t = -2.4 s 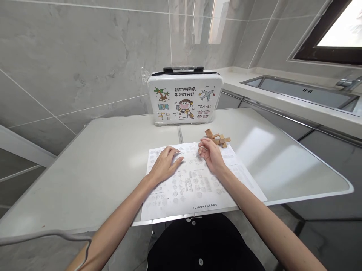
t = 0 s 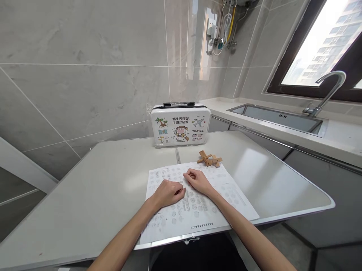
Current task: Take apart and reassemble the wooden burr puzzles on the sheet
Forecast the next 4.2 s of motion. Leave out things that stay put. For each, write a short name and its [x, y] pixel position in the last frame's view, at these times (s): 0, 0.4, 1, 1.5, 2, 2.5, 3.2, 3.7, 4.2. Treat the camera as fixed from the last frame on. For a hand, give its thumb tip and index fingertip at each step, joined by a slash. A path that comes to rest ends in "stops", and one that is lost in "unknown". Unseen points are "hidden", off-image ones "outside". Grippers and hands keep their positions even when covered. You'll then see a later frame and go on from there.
light wooden burr puzzle: [217, 161] [217, 161] [217, 161] [217, 161] [217, 159] [217, 156] [185, 173] [183, 176] [181, 172]
left hand: [183, 189]/[175, 197] [184, 189]/[175, 196] [184, 188]/[176, 196] [184, 189]/[175, 196] [184, 189]/[174, 195] [185, 188]/[175, 196] [182, 174]/[187, 171] [186, 183]/[186, 169] [186, 180]/[181, 166]
right hand: [183, 174]/[189, 180] [184, 174]/[189, 180] [186, 169]/[192, 176] [211, 153]/[206, 162] [216, 156]/[214, 160] [214, 153]/[213, 161] [185, 179]/[191, 188] [185, 182]/[184, 186] [185, 176]/[184, 174]

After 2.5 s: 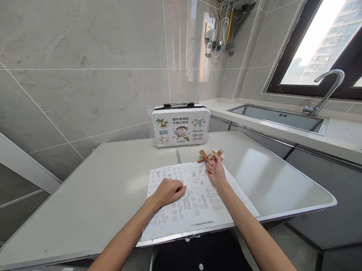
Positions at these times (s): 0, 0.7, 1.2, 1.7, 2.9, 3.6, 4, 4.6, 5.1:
light wooden burr puzzle: [217, 155] [185, 171] [183, 175] [181, 171] [181, 169] [178, 173] [179, 176] [179, 178] [167, 171]
left hand: [185, 187]/[175, 194] [182, 172]/[187, 170] [186, 182]/[186, 168] [186, 178]/[181, 165] [183, 179]/[179, 171] [171, 174]/[169, 178] [177, 183]/[172, 184] [186, 186]/[182, 172] [173, 175]/[169, 163]
right hand: [214, 152]/[213, 160] [186, 178]/[191, 187] [185, 180]/[184, 184] [185, 175]/[184, 173] [187, 171]/[185, 168] [189, 173]/[190, 174] [190, 177]/[191, 177] [186, 178]/[186, 181] [187, 175]/[186, 178]

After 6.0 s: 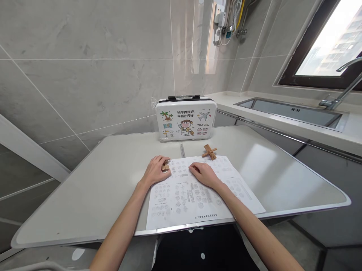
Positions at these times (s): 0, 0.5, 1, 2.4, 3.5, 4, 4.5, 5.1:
dark wooden cross burr puzzle: [210, 152] [209, 151] [206, 151] [184, 170] stops
left hand: [168, 170]/[171, 160] [175, 168]/[176, 161] [181, 171]/[183, 169] [192, 183]/[186, 162] [192, 181]/[185, 162] [193, 181]/[188, 163] [194, 183]/[188, 162] [194, 184]/[188, 162]
right hand: [190, 168]/[191, 172] [204, 156]/[207, 152] [206, 153]/[207, 151] [191, 168]/[191, 170] stops

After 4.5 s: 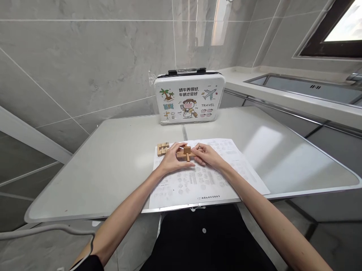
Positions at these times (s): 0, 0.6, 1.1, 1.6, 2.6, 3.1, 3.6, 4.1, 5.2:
dark wooden cross burr puzzle: [186, 154] [186, 153] [185, 151] [185, 152] [183, 149] [182, 146] [183, 147] [185, 151] [188, 148]
left hand: [195, 166]/[189, 145] [195, 166]/[189, 145] [193, 163]/[187, 141] [194, 165]/[188, 143] [188, 154]/[183, 137] [188, 150]/[181, 138] [183, 145]/[188, 142] [182, 148]/[189, 148] [181, 141]/[183, 147]
right hand: [191, 149]/[195, 153] [191, 148]/[194, 153] [192, 149]/[190, 146] [190, 153]/[190, 153] [186, 156]/[191, 139] [188, 159]/[188, 145] [190, 150]/[188, 142] [193, 148]/[190, 149] [202, 137]/[199, 142]

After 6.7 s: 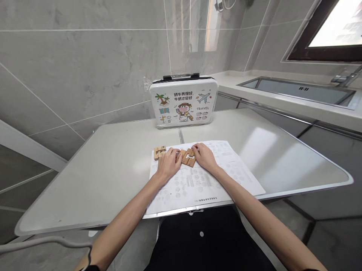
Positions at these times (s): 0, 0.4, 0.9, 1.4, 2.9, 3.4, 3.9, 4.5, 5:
dark wooden cross burr puzzle: [188, 157] [187, 157] [184, 156] [177, 154] [173, 153] stops
left hand: [182, 154]/[181, 153] [189, 161]/[187, 153] [189, 164]/[185, 150] [181, 162]/[172, 141] [178, 161]/[173, 146] [180, 159]/[176, 147] [155, 140]/[157, 144] [148, 148]/[140, 155] [146, 146]/[139, 154]
right hand: [194, 147]/[191, 150] [193, 148]/[191, 150] [190, 150]/[187, 149] [184, 161]/[183, 153] [185, 159]/[178, 155] [187, 159]/[180, 155] [189, 154]/[185, 155] [190, 154]/[191, 157] [192, 154]/[192, 157]

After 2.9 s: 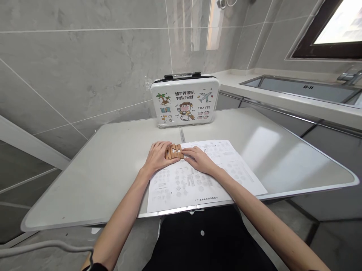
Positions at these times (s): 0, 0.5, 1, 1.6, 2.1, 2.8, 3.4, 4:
left hand: [179, 160]/[174, 145] [181, 158]/[177, 146] [156, 139]/[158, 144] [149, 147]/[141, 154] [147, 146]/[140, 153] [149, 146]/[143, 154] [164, 156]/[159, 145] [165, 158]/[161, 145]
right hand: [186, 158]/[179, 154] [187, 158]/[181, 154] [190, 153]/[186, 154] [191, 153]/[191, 157] stops

